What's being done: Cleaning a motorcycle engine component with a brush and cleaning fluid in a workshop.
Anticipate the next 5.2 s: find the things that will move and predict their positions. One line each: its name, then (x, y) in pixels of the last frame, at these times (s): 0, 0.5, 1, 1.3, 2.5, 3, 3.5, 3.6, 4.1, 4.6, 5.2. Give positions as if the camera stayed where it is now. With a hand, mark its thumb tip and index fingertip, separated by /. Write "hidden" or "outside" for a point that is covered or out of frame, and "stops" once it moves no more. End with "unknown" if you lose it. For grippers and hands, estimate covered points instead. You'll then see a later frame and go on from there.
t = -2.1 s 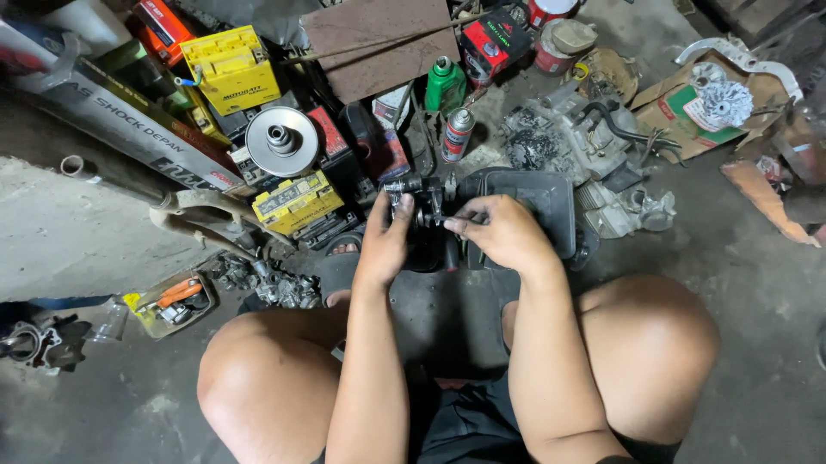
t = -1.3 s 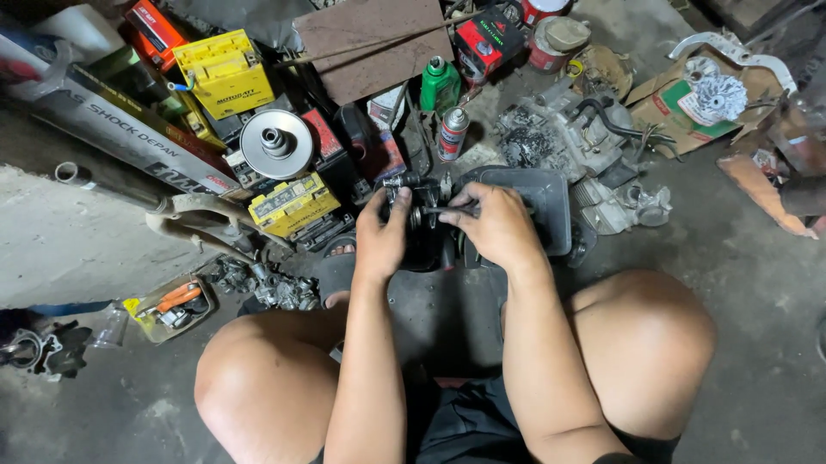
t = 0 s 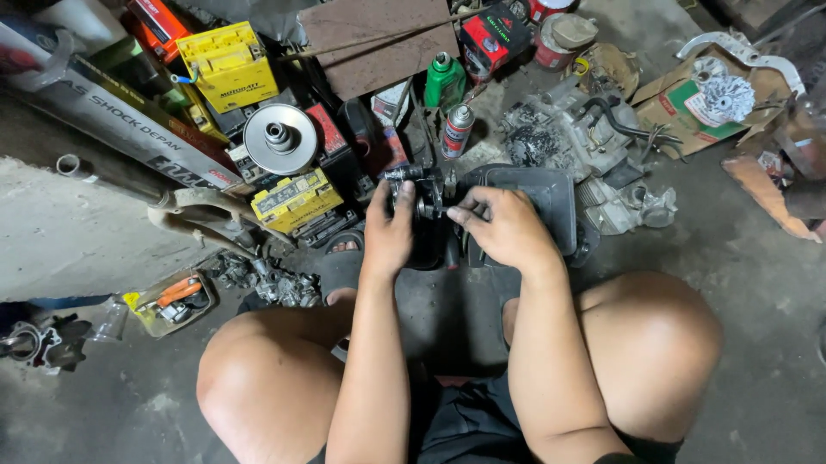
dark metal camshaft and rocker assembly: (421, 192) (421, 199) (424, 198) (424, 200) (405, 208) (411, 207) (389, 203) (397, 201) (389, 201) (394, 207) (394, 210)
dark cleaning toothbrush: (454, 211) (459, 215) (457, 211) (458, 216) (451, 215) (452, 216) (426, 222) (423, 221) (435, 216) (435, 224) (452, 214)
left hand: (410, 182)/(393, 180) (435, 205)/(420, 180) (401, 189)/(418, 178) (404, 192)/(419, 182) (384, 201)/(400, 181) (387, 208)/(402, 185) (350, 201)/(367, 186) (356, 198)/(373, 184) (342, 194)/(361, 182) (338, 195)/(364, 192) (344, 189)/(378, 181)
right hand: (461, 218)/(464, 220) (455, 220)/(464, 231) (458, 220)/(464, 213) (458, 223)/(465, 223) (462, 228)/(467, 222) (455, 220)/(455, 219) (441, 225)/(439, 218) (434, 225)/(431, 216) (444, 219)/(445, 209) (441, 226)/(443, 217) (447, 216)/(451, 211)

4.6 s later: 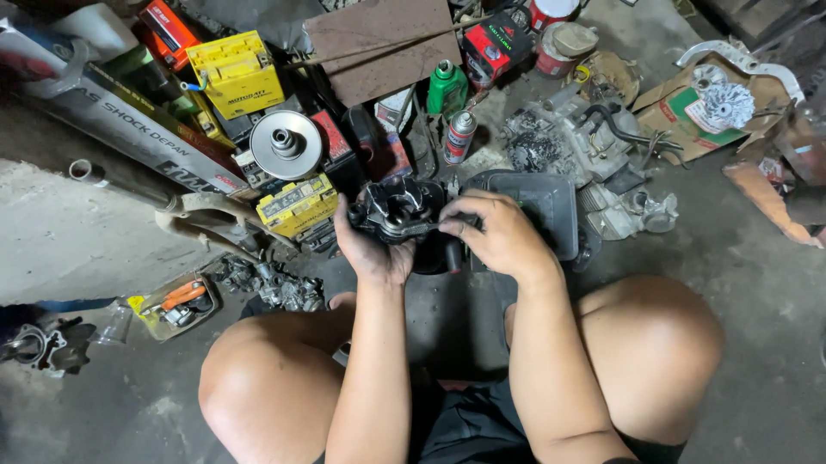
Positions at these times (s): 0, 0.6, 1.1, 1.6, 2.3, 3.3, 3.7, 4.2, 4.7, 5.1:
dark metal camshaft and rocker assembly: (395, 209) (395, 212) (395, 211) (400, 214) (400, 211) (408, 210) (361, 216) (367, 214) (363, 207) (378, 208)
dark cleaning toothbrush: (436, 226) (453, 216) (449, 212) (451, 211) (442, 205) (451, 208) (455, 200) (445, 213) (447, 194) (419, 216)
left hand: (340, 197)/(365, 194) (345, 191)/(379, 183) (347, 191)/(378, 180) (351, 193)/(382, 183) (352, 187)/(382, 185) (364, 188)/(390, 186) (314, 204)/(337, 203) (313, 210)/(340, 208) (306, 203)/(337, 197) (333, 198)/(357, 184)
right hand: (442, 228)/(444, 218) (448, 218)/(452, 213) (449, 215)/(450, 208) (462, 216)/(457, 214) (447, 212)/(451, 201) (443, 214)/(464, 206) (470, 210)/(472, 204) (442, 216)/(447, 212) (454, 200)/(458, 200) (428, 223)/(421, 214)

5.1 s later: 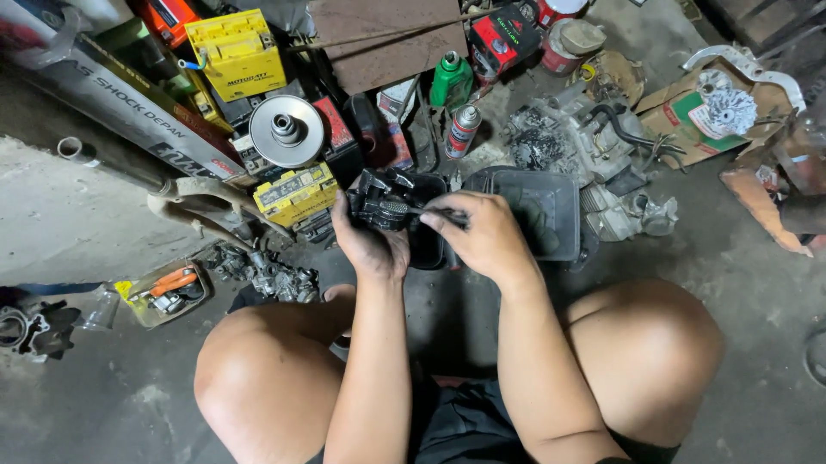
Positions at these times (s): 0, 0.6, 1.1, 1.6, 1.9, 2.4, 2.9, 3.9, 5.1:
dark metal camshaft and rocker assembly: (382, 201) (389, 199) (402, 200) (405, 202) (405, 201) (407, 201) (397, 202) (397, 213) (414, 228)
dark cleaning toothbrush: (425, 211) (429, 213) (436, 212) (436, 205) (438, 205) (437, 203) (450, 207) (461, 205) (469, 196)
left hand: (336, 189)/(361, 176) (343, 185)/(365, 172) (363, 182)/(381, 171) (368, 180)/(389, 174) (360, 181)/(382, 173) (354, 181)/(388, 171) (335, 181)/(379, 169) (328, 182)/(384, 176) (375, 179)/(415, 190)
right hand: (434, 218)/(427, 209) (438, 220)/(436, 212) (448, 220)/(444, 213) (438, 212)/(436, 204) (447, 212)/(443, 205) (445, 212)/(444, 204) (463, 216)/(461, 210) (460, 206)/(461, 206) (466, 202)/(469, 197)

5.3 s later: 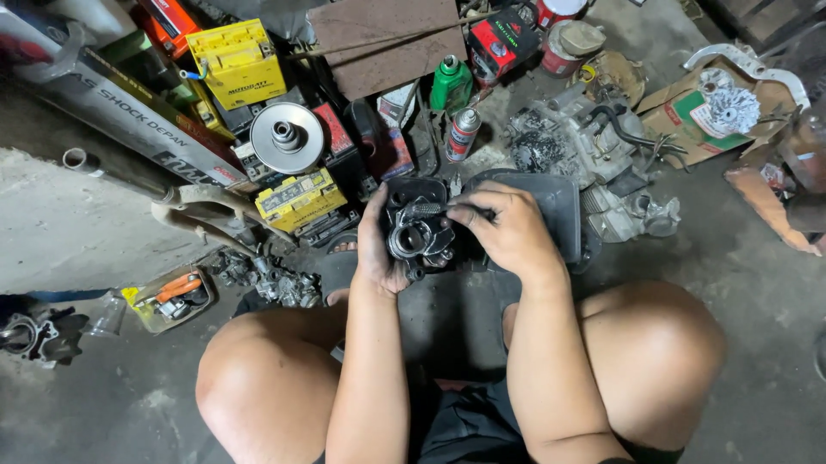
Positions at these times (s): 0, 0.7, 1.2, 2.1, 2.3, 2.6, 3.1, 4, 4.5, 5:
dark metal camshaft and rocker assembly: (418, 233) (395, 198) (394, 185) (374, 211) (388, 204) (384, 206) (394, 205) (383, 201) (408, 197) (417, 196)
dark cleaning toothbrush: (454, 209) (462, 207) (458, 206) (448, 201) (420, 222) (439, 216) (425, 214) (433, 210) (442, 212) (449, 220)
left hand: (379, 183)/(415, 193) (417, 206)/(384, 188) (414, 189)/(394, 176) (312, 191)/(362, 169) (321, 193)/(365, 174) (321, 195)/(358, 180) (335, 187)/(367, 179) (325, 182)/(359, 164) (345, 172)/(369, 163) (366, 152)/(384, 155)
right hand: (453, 209)/(454, 205) (478, 226)/(483, 214) (444, 246)/(439, 249) (478, 220)/(468, 202) (447, 231)/(432, 220) (452, 224)/(443, 213) (427, 222)/(422, 207) (441, 229)/(448, 219) (436, 223)/(435, 213) (447, 235)/(444, 228)

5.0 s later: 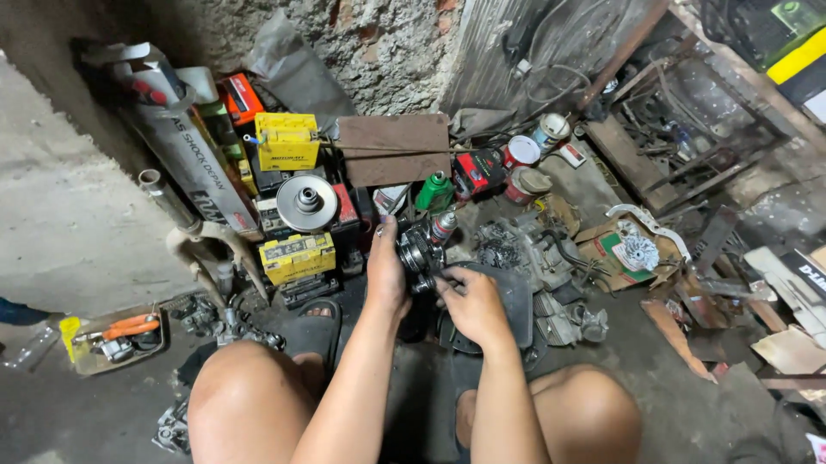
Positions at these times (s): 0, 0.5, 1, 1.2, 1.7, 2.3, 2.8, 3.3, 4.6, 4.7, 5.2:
dark metal camshaft and rocker assembly: (417, 255) (421, 253) (427, 265) (429, 267) (426, 273) (385, 246) (386, 241) (405, 248) (395, 259) stops
dark cleaning toothbrush: (440, 276) (432, 277) (434, 289) (436, 291) (427, 287) (423, 271) (432, 276) (430, 284) (425, 260) stops
left hand: (386, 215)/(395, 221) (419, 222)/(408, 226) (419, 239)/(418, 237) (417, 242)/(421, 242) (403, 238)/(401, 236) (362, 219)/(360, 219) (361, 216)/(365, 216) (390, 226)/(395, 221) (370, 225)/(372, 230) stops
right hand: (438, 286)/(435, 282) (431, 286)/(431, 278) (435, 301)/(434, 286) (439, 306)/(435, 285) (429, 291)/(425, 307) (435, 285)/(427, 294) (442, 285)/(440, 288) (429, 295)/(430, 293) (435, 268)/(432, 264) stops

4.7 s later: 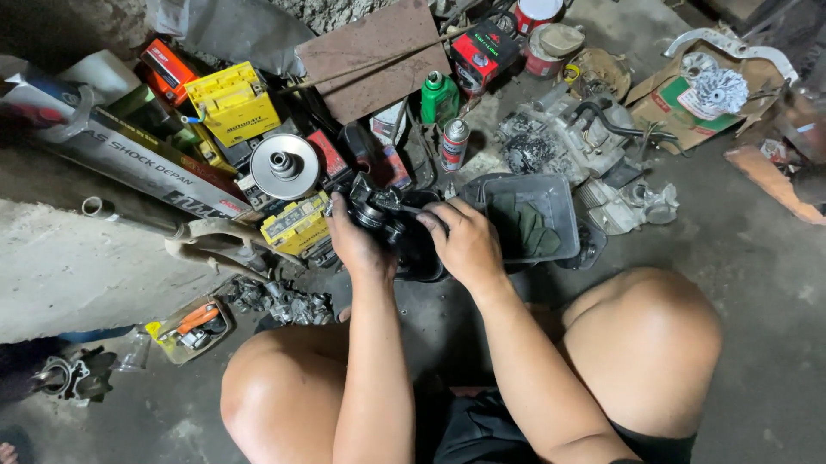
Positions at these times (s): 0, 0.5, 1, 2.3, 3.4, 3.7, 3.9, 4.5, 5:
dark metal camshaft and rocker assembly: (377, 214) (384, 218) (390, 219) (387, 216) (380, 215) (391, 217) (405, 218) (404, 216) (407, 222)
dark cleaning toothbrush: (410, 209) (411, 212) (418, 218) (415, 218) (414, 220) (445, 194) (447, 190) (437, 207) (452, 208)
left hand: (333, 190)/(344, 190) (340, 189)/(347, 189) (349, 191)/(356, 192) (346, 191)/(359, 196) (339, 192)/(346, 194) (343, 196)/(367, 190) (358, 188)/(374, 186) (373, 186)/(376, 191) (366, 183)/(382, 186)
right hand: (422, 218)/(421, 213) (420, 221)/(424, 216) (428, 228)/(428, 222) (424, 233)/(430, 227) (429, 234)/(435, 224) (453, 212)/(457, 208) (452, 207)/(457, 206) (422, 235)/(423, 217) (422, 241)/(428, 207)

